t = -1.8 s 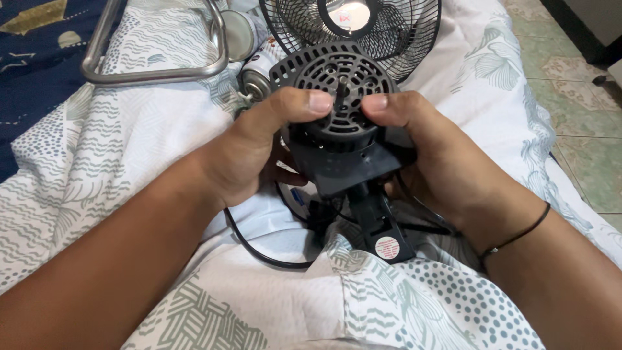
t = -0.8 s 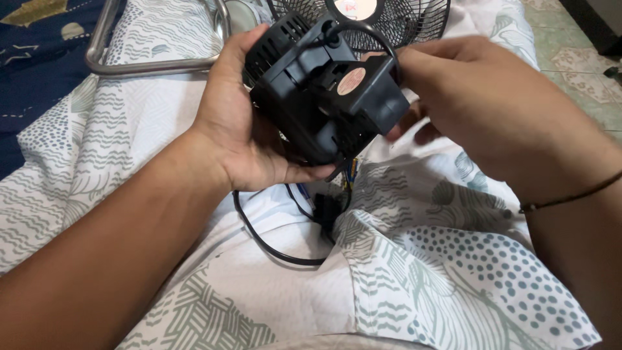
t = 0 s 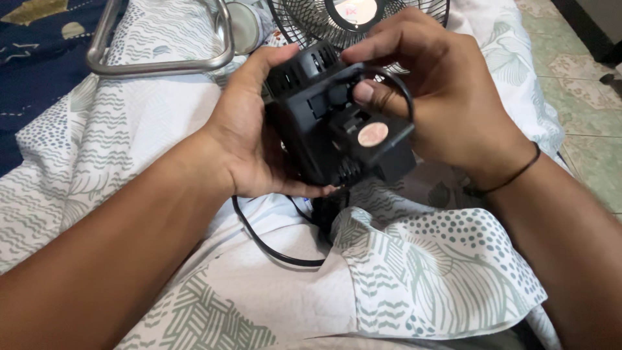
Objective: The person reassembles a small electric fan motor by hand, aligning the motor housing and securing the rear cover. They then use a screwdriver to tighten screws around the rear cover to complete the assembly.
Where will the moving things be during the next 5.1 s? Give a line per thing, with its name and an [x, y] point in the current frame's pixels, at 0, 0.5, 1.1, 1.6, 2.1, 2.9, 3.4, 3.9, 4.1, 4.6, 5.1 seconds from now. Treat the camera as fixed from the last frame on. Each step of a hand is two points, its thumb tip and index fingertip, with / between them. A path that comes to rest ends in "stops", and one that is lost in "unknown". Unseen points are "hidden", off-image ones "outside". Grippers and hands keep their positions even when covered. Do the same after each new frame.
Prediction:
black fan motor housing with cord: [323, 115] [318, 96] [335, 94] [356, 69] [352, 98] [336, 89] [326, 100] [316, 80] [326, 83] [352, 94] [340, 114]
left hand: [284, 43]/[343, 107] [292, 64]/[340, 60] [313, 59]/[352, 75] [359, 115]/[328, 19] [372, 141]/[312, 19] [324, 58]/[350, 53] [297, 40]/[345, 73] [249, 42]/[325, 103] [256, 60]/[332, 137] [284, 75]/[329, 183] [305, 62]/[346, 103]
right hand: [354, 95]/[349, 61] [373, 65]/[335, 88] [394, 64]/[342, 97] [427, 36]/[350, 73] [386, 77]/[357, 70] [410, 28]/[355, 61] [401, 30]/[342, 93] [384, 59]/[356, 67] [401, 60]/[376, 64] [427, 37]/[388, 63] [365, 118]/[351, 28]

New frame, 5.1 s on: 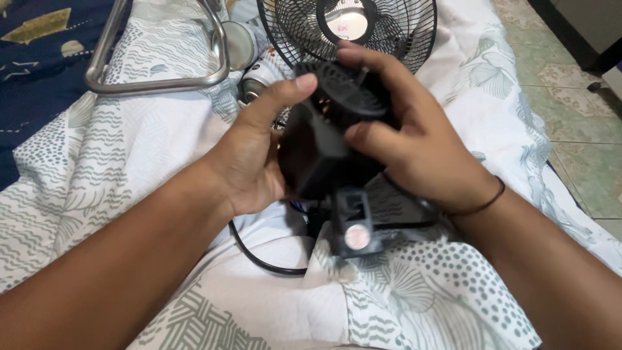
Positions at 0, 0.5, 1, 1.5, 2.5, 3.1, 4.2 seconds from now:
black fan motor housing with cord: [332, 131] [330, 114] [326, 126] [324, 127] [247, 75] [259, 76] [272, 68]
left hand: [298, 83]/[339, 120] [294, 73]/[349, 87] [296, 96]/[335, 107] [308, 100]/[344, 119] [203, 43]/[251, 36] [224, 43]/[269, 40] [234, 16]/[286, 24]
right hand: [355, 136]/[341, 51] [386, 73]/[310, 95] [366, 94]/[322, 123] [361, 96]/[315, 131] [357, 146]/[344, 138] [331, 174]/[346, 161] [353, 159]/[374, 166]

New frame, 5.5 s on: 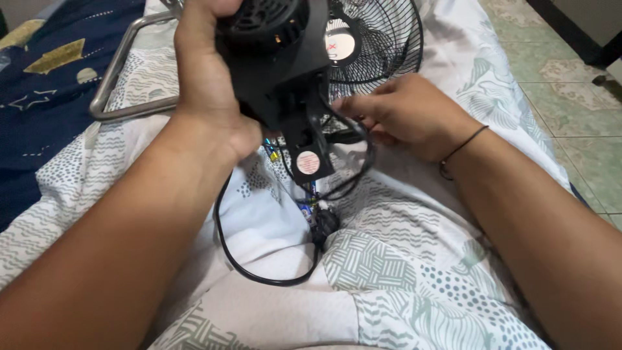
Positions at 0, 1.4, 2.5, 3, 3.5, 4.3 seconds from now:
black fan motor housing with cord: [274, 56] [317, 117] [313, 120] [315, 120] [282, 95] [267, 82]
left hand: outside/[277, 7] [308, 98]/[294, 94] [304, 98]/[317, 102] [310, 99]/[298, 98] [258, 63]/[303, 70] [233, 50]/[271, 51]
right hand: [346, 106]/[356, 121] [357, 107]/[356, 100] [347, 104]/[351, 94] [345, 109]/[353, 107] [368, 31]/[378, 46] [354, 137]/[358, 129]

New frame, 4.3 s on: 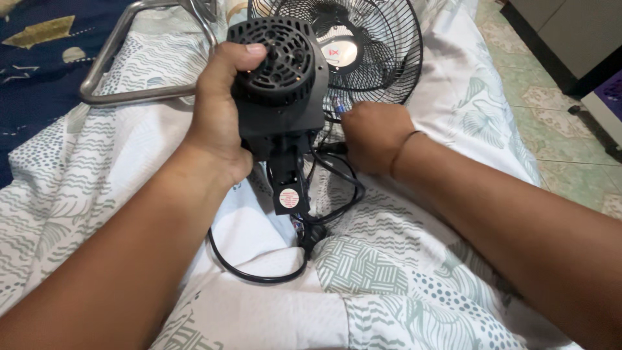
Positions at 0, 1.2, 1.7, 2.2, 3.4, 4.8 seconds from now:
black fan motor housing with cord: [280, 86] [294, 67] [311, 88] [323, 119] [324, 123] [333, 137]
black-handled screwdriver: [333, 148] hidden [490, 5] [465, 81] [450, 81] [427, 79]
left hand: [250, 50]/[285, 55] [263, 15]/[308, 28] [291, 58]/[314, 57] [325, 93]/[297, 99] [324, 95]/[306, 102] [331, 111]/[323, 122]
right hand: [356, 147]/[360, 139] [559, 18]/[528, 46] outside [507, 76]/[517, 44] [477, 81]/[492, 53] [465, 35]/[475, 39]

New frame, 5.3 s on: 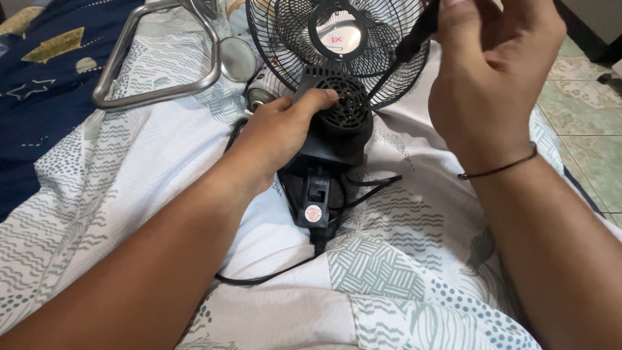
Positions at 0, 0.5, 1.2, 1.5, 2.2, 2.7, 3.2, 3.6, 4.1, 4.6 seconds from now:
black-handled screwdriver: [410, 45] [396, 39] [412, 41] [407, 47] [403, 47] [406, 53] [401, 44] [399, 44] [400, 53] [402, 54]
left hand: [328, 95]/[325, 113] [324, 88]/[287, 57] [357, 110]/[356, 93] [350, 137]/[352, 88] [360, 114]/[343, 77] [358, 117]/[342, 83] [358, 120]/[347, 90] [360, 123]/[345, 88] [361, 125]/[334, 68] [361, 124]/[340, 78]
right hand: outside outside outside [447, 2]/outside outside/[433, 2] [445, 13]/[450, 29] outside [411, 7]/outside outside [426, 2]/[432, 6]

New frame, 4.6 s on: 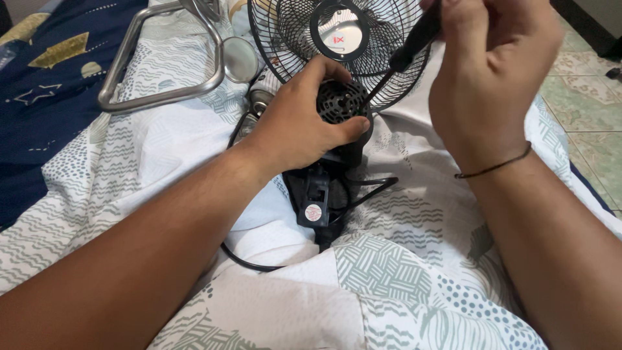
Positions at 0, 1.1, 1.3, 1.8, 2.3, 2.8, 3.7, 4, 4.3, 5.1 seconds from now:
black-handled screwdriver: [406, 53] [406, 52] [399, 50] [409, 55] [406, 50] [401, 52] [402, 51] [399, 55] [401, 56] [439, 32]
left hand: [366, 125]/[343, 78] [366, 124]/[347, 81] [364, 126]/[356, 92] [366, 126]/[359, 100] [366, 125]/[329, 59] [360, 143]/[332, 62] [362, 144]/[337, 64] [362, 144]/[336, 64] [358, 143]/[328, 61] [355, 140]/[323, 59]
right hand: [431, 0]/[438, 4] [419, 19]/outside [424, 12]/[433, 0] [444, 1]/[445, 9] outside/[453, 29] [437, 5]/[435, 16] [421, 15]/[430, 7] [422, 11]/[430, 7] [426, 15]/[432, 19] outside/[475, 33]

